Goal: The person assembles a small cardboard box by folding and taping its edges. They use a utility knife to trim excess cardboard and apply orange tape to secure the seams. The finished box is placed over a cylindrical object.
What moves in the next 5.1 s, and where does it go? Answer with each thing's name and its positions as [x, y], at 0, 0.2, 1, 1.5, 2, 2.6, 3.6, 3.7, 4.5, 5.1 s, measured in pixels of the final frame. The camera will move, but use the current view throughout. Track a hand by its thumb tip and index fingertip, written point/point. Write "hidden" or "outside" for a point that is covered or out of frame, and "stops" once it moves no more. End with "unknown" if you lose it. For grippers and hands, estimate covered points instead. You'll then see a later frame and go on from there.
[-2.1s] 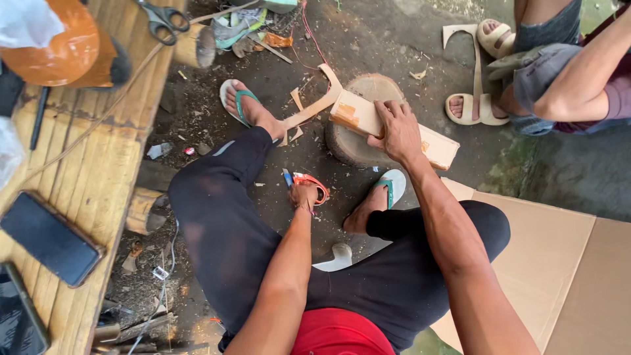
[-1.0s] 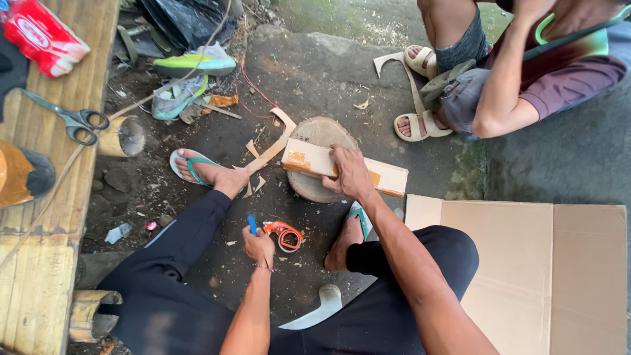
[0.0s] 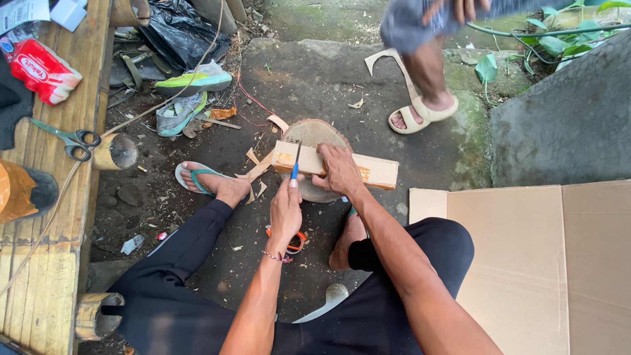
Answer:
blue utility knife: [295, 170] [301, 172] [308, 163] [307, 169] [297, 205] [291, 177] [311, 160] [310, 164] [290, 181] [313, 157]
left hand: [293, 182]/[297, 178] [298, 180]/[296, 165] [310, 177]/[303, 163] [307, 181]/[302, 174] [296, 213]/[296, 213] [290, 185]/[289, 172] [309, 173]/[307, 166] [308, 178]/[306, 170] [289, 193]/[289, 179] [310, 168]/[308, 156]
right hand: [314, 179]/[320, 152] [314, 179]/[319, 151] [309, 179]/[319, 155] [308, 183]/[318, 160] [312, 175]/[317, 152] [312, 171]/[325, 133] [316, 174]/[327, 145] stops

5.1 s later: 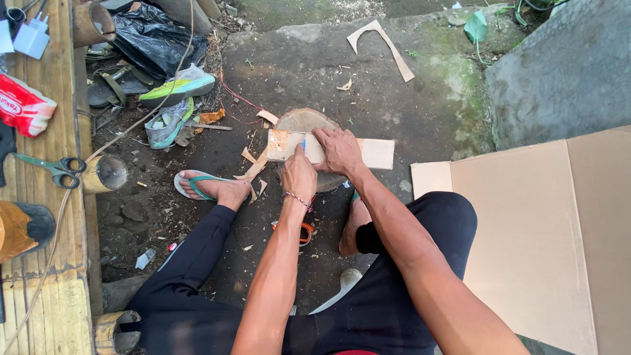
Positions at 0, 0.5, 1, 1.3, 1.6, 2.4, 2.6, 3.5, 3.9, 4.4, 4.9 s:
long taped cardboard box: [331, 150] [331, 148] [331, 143] [330, 141] [330, 142] [331, 135] [330, 142] stops
blue utility knife: [304, 146] [301, 188] [278, 193] [299, 142] [304, 135] [295, 200] [281, 186] [304, 137] [298, 138] [304, 143] [304, 147]
left hand: [303, 157]/[299, 146] [304, 202]/[304, 199] [277, 204]/[276, 189] [297, 154]/[295, 140] [302, 146]/[301, 137] [292, 209]/[292, 200] [278, 196]/[280, 188] [302, 146]/[299, 144] [297, 149]/[294, 149] [301, 156]/[299, 153] [303, 157]/[300, 157]
right hand: [310, 167]/[315, 131] [314, 166]/[316, 128] [304, 152]/[312, 126] [309, 157]/[318, 127] stops

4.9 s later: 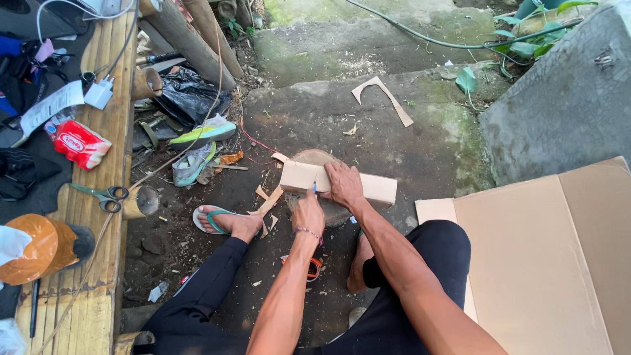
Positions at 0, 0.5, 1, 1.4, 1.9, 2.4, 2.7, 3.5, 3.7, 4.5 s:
blue utility knife: [314, 187] [307, 227] [299, 206] [310, 189] [312, 190] [312, 193] [312, 199] [313, 202] [313, 203] [308, 195]
left hand: [313, 197]/[310, 196] [304, 231]/[313, 228] [304, 208]/[301, 204] [307, 198]/[304, 197] [311, 196]/[307, 201] [312, 195]/[308, 201] [312, 202]/[310, 209] [315, 207]/[312, 213] [314, 209]/[311, 216] [308, 201]/[307, 209]

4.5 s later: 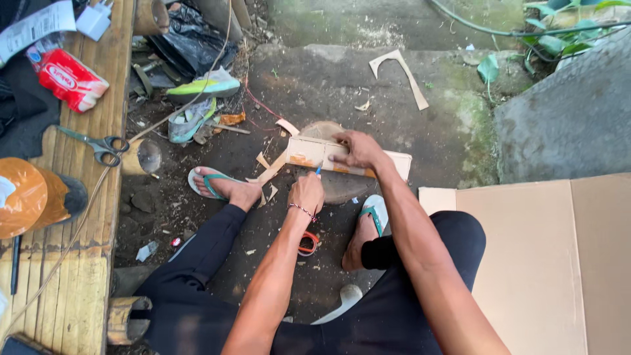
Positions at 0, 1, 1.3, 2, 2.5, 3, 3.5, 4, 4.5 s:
blue utility knife: [318, 171] [321, 161] [322, 169] [321, 160] [319, 166] [317, 167] [318, 161] [304, 190] [315, 188]
left hand: [318, 176]/[315, 185] [322, 169]/[318, 176] [322, 176]/[317, 183] [321, 167]/[316, 174] [319, 172]/[315, 177] [316, 173]/[311, 178] [318, 169]/[313, 174] [303, 196]/[307, 199] [312, 191]/[319, 196]

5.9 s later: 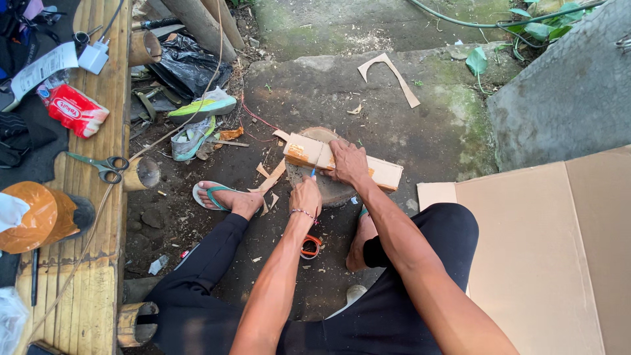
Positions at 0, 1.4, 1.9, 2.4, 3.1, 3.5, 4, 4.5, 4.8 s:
long taped cardboard box: [343, 162] [344, 165] [344, 167] [344, 169] [345, 164] [342, 167] [334, 166] [334, 170] [334, 174]
blue utility knife: [314, 173] [317, 171] [315, 178] [318, 176] [307, 181] [308, 193] [306, 176] [305, 187] [307, 187]
left hand: [312, 175]/[308, 184] [316, 176]/[313, 186] [315, 179]/[310, 187] [318, 181]/[314, 189] [308, 188]/[305, 197] [309, 196]/[304, 204] [308, 186]/[304, 192] [305, 190]/[301, 196] [306, 193]/[302, 198]
right hand: [322, 175]/[332, 148] [331, 175]/[334, 151] [330, 175]/[334, 154] [333, 178]/[336, 157] [331, 176]/[336, 152] [324, 178]/[327, 159] [317, 184]/[322, 152] [316, 185]/[323, 158] [316, 188]/[323, 161]

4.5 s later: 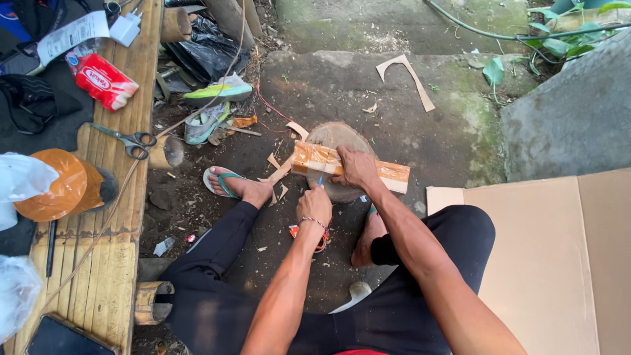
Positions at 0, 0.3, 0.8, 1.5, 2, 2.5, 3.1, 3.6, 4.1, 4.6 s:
left hand: [321, 185]/[315, 191] [321, 187]/[316, 192] [313, 190]/[306, 192] [312, 201]/[308, 202] [320, 192]/[314, 198] [320, 192]/[316, 196] [325, 180]/[319, 185] [323, 178]/[318, 185] [321, 189]/[316, 194] [321, 187]/[315, 192]
right hand: [331, 181]/[340, 154] [331, 183]/[340, 157] [328, 185]/[338, 161] [329, 183]/[337, 159] [331, 184]/[341, 162] [332, 181]/[343, 158] [334, 183]/[336, 143] stops

